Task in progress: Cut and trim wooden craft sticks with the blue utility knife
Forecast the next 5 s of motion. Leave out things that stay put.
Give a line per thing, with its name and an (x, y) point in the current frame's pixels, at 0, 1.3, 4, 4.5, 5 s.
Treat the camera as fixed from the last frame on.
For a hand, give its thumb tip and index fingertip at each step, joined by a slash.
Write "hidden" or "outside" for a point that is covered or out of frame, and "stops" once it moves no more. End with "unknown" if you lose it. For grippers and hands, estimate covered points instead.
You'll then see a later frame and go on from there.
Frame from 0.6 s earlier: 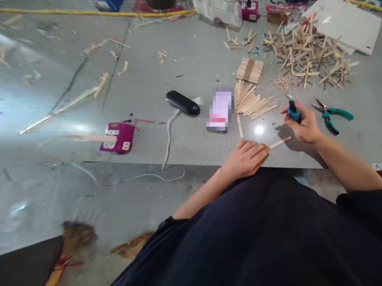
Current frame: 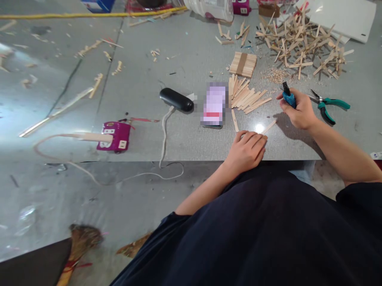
blue utility knife: (289, 96) (278, 126) hidden hidden (302, 85)
wooden craft stick: (269, 128) (257, 128) (267, 123) stops
left hand: (264, 148)/(267, 139) (242, 133)/(247, 131) (216, 107)/(213, 86) (217, 108)/(216, 94) (266, 169)/(272, 141)
right hand: (277, 103)/(277, 100) (271, 132)/(280, 133) unknown

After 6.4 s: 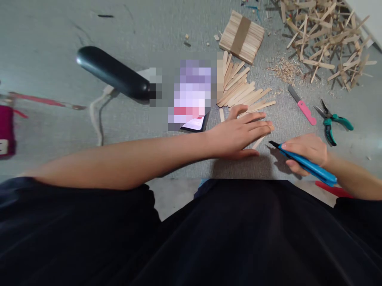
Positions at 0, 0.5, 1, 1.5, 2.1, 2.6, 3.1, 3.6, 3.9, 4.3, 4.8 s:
blue utility knife: (305, 164) (293, 160) (291, 160) (293, 161) (290, 164) (290, 164) (291, 164) (292, 162) stops
left hand: (258, 150)/(271, 132) (255, 148)/(270, 132) (256, 149)/(270, 134) (256, 149)/(271, 134) (255, 150)/(270, 132) (256, 150)/(269, 129) (256, 151)/(270, 131) (255, 149)/(270, 132) (255, 150)/(271, 130) (257, 150)/(271, 130) (260, 148)/(263, 106)
right hand: (285, 164)/(279, 152) (276, 159)/(271, 153) (275, 158)/(271, 150) (275, 160)/(271, 151) (273, 161)/(271, 152) (275, 160)/(270, 153) (274, 160)/(270, 152) (275, 159)/(269, 150) (276, 160)/(268, 149) (279, 161)/(272, 150) (280, 159)/(272, 151)

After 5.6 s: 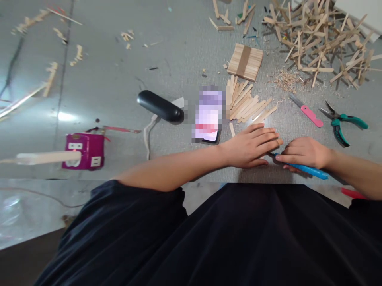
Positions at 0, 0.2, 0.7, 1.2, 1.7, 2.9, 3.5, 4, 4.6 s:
wooden craft stick: (272, 152) (270, 152) (267, 153) (267, 149) (266, 149) (266, 150) stops
left hand: (269, 164)/(280, 144) (268, 163)/(279, 143) (266, 165)/(278, 142) (267, 164)/(278, 140) (264, 170)/(276, 139) (265, 169)/(277, 141) (265, 168)/(277, 140) (265, 171)/(277, 140) (260, 138)/(264, 134)
right hand: (285, 166)/(277, 160) (284, 165)/(278, 160) (283, 165)/(276, 161) (285, 164)/(283, 167) (282, 162)/(280, 164) (285, 164)/(275, 169) (286, 165)/(275, 166) (287, 164)/(278, 161) (288, 164)/(280, 157)

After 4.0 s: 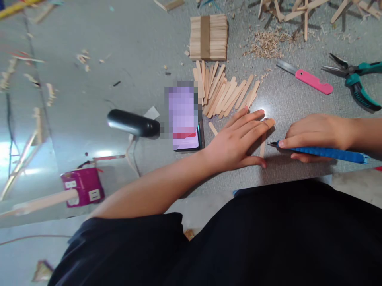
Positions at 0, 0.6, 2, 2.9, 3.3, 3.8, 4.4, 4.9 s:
blue utility knife: (319, 151) (321, 150) (316, 156) (316, 168) (316, 168) (315, 166) (317, 162) (317, 162)
wooden craft stick: (263, 144) (260, 145) (270, 143) stops
left hand: (268, 169)/(274, 125) (251, 128)/(254, 122) (270, 187)/(280, 150) (271, 186)/(280, 150) (270, 187)/(280, 150) (271, 187)/(281, 148) (273, 186)/(282, 147) (268, 173)/(281, 144)
right hand: (294, 154)/(280, 154) (296, 153)/(283, 147) (291, 157)/(278, 149) (291, 161)/(281, 156) (290, 161)/(281, 154) (290, 160)/(280, 153) (290, 157)/(282, 153) (290, 155)/(283, 153)

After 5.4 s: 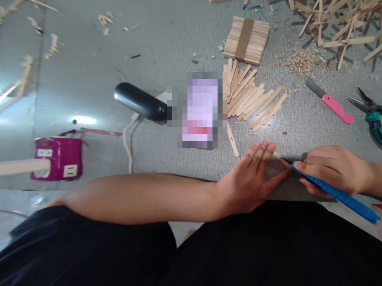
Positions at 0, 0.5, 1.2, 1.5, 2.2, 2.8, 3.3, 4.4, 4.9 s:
blue utility knife: (332, 191) (332, 192) (332, 195) (332, 194) (332, 184) (329, 183) (321, 195) (328, 178) (330, 175)
left hand: (268, 188)/(295, 162) (267, 190)/(294, 163) (266, 191)/(293, 164) (267, 191)/(293, 163) (265, 191)/(294, 165) (268, 191)/(294, 164) (267, 190)/(295, 162) (262, 193)/(298, 174) (277, 180)/(280, 139)
right hand: (302, 175)/(295, 172) (303, 176)/(295, 172) (303, 178)/(295, 175) (305, 179)/(297, 176) (301, 175)/(294, 164) (299, 174)/(292, 164) (298, 179)/(290, 173) (304, 178)/(294, 172) unknown

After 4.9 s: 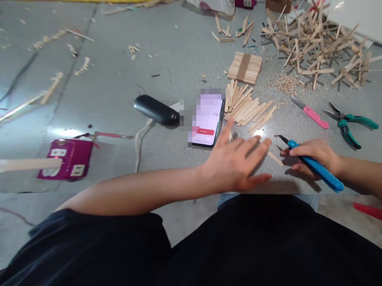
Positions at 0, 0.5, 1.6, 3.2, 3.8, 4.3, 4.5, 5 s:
blue utility knife: (312, 167) (314, 163) (315, 163) (307, 165) (325, 183) (317, 187) (307, 181) (304, 179)
left hand: (269, 175)/(271, 141) (260, 144)/(261, 108) (255, 149)/(277, 143) (267, 174)/(267, 167) (270, 171)/(284, 149) (268, 173)/(286, 151) (267, 175)/(283, 151) (264, 169)/(282, 150)

